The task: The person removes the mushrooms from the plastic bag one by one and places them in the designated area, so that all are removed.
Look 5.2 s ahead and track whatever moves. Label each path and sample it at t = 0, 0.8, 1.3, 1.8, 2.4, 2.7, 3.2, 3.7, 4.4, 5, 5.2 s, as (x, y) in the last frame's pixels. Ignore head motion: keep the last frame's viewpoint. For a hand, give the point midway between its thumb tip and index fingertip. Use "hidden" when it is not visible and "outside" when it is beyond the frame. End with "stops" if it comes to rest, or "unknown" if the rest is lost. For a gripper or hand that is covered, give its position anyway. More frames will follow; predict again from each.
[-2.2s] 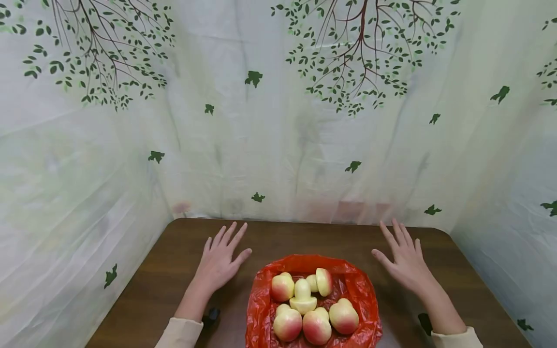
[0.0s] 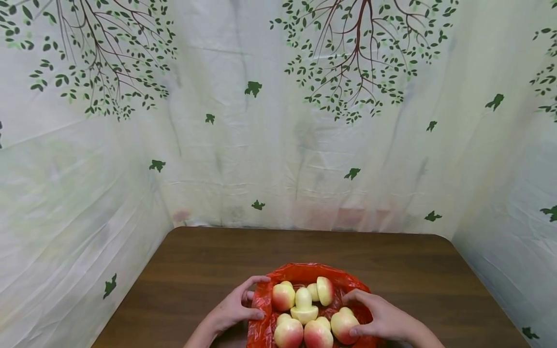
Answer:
yellow and red toy mushroom: (345, 325) (346, 319) (345, 307) (350, 283) (359, 260) (362, 253) (365, 244) (364, 240) (361, 237) stops
right hand: (337, 315) (338, 310) (339, 298) (346, 277) (355, 255) (357, 249) (361, 240) (361, 235) (357, 233) (353, 235) (353, 235)

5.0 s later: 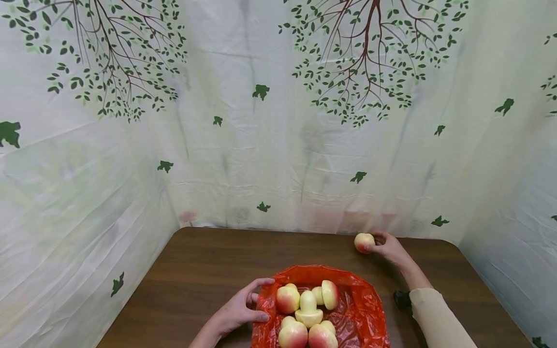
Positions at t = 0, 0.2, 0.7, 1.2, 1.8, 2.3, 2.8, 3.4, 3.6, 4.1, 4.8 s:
right hand: (358, 239) (359, 239) (359, 239) (363, 238) (363, 230) (354, 237) (342, 253) (325, 274) (322, 280) (322, 285) (319, 293)

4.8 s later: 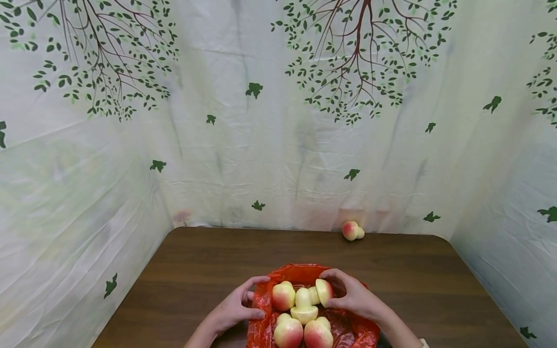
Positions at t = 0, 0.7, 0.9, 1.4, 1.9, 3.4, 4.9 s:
yellow and red toy mushroom: (321, 293) (320, 289) (321, 287) (330, 275) (337, 266) (367, 242) (377, 232)
right hand: (314, 290) (316, 284) (317, 281) (328, 268) (336, 261) (365, 240) (373, 231)

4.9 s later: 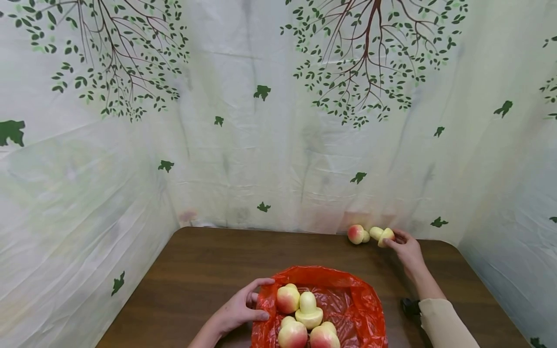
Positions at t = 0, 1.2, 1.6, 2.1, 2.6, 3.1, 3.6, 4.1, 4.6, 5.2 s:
right hand: (379, 234) (378, 235) (379, 235) (383, 232) (381, 226) (368, 233) (355, 251) (335, 267) (309, 283) (299, 299)

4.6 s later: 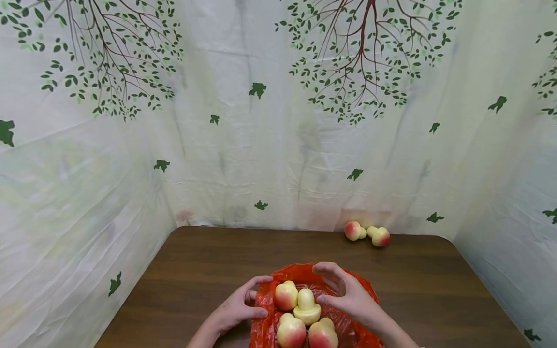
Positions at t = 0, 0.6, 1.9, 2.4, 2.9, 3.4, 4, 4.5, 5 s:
yellow and red toy mushroom: (306, 307) (306, 307) (307, 306) (312, 299) (323, 283) (346, 261) (368, 249) (393, 241) (398, 242)
right hand: (307, 280) (297, 296) (299, 297) (306, 288) (318, 274) (343, 254) (366, 242) (390, 235) (395, 236)

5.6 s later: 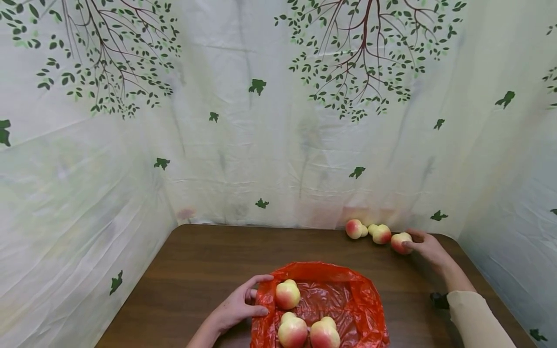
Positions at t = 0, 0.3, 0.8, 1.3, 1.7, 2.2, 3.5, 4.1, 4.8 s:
right hand: (396, 236) (395, 233) (395, 230) (398, 229) (396, 224) (379, 237) (320, 313) (314, 325) (314, 328)

